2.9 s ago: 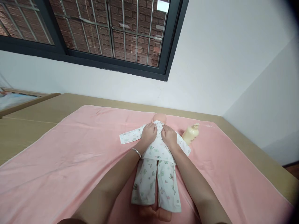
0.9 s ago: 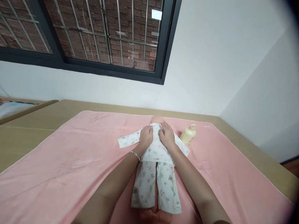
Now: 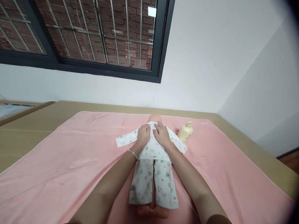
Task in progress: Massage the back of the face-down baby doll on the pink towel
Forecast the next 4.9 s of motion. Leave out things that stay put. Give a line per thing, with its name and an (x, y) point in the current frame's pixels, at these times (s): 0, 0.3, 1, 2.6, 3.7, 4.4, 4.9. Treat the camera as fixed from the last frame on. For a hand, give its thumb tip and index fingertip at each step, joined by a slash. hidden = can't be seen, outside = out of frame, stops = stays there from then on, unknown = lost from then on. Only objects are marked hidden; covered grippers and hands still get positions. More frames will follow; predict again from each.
baby doll in white patterned pajamas: (154, 154) (154, 154) (160, 156) (144, 160) stops
left hand: (149, 125)/(151, 126) (149, 125)/(152, 125) (171, 143)/(170, 132) (156, 123)/(164, 123) (154, 138)/(157, 128) (155, 123)/(162, 131) unknown
right hand: (155, 129)/(154, 124) (154, 131)/(152, 125) (199, 120)/(197, 113) (190, 126)/(187, 130) (149, 152)/(141, 136) (160, 150)/(159, 130) (154, 144)/(147, 128)

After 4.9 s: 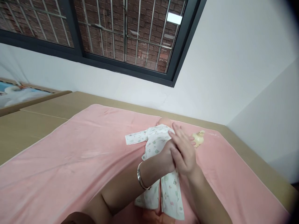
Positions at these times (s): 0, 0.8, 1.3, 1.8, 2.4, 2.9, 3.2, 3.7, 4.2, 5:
baby doll in white patterned pajamas: (159, 151) (159, 151) (162, 158) stops
right hand: (174, 148)/(170, 131) (181, 134)/(177, 121) (164, 134)/(162, 126) (161, 135)/(161, 129) (163, 135)/(161, 130) (163, 134)/(162, 129) (164, 135)/(163, 134) (164, 134)/(163, 128) (167, 133)/(166, 129) (168, 133)/(166, 131)

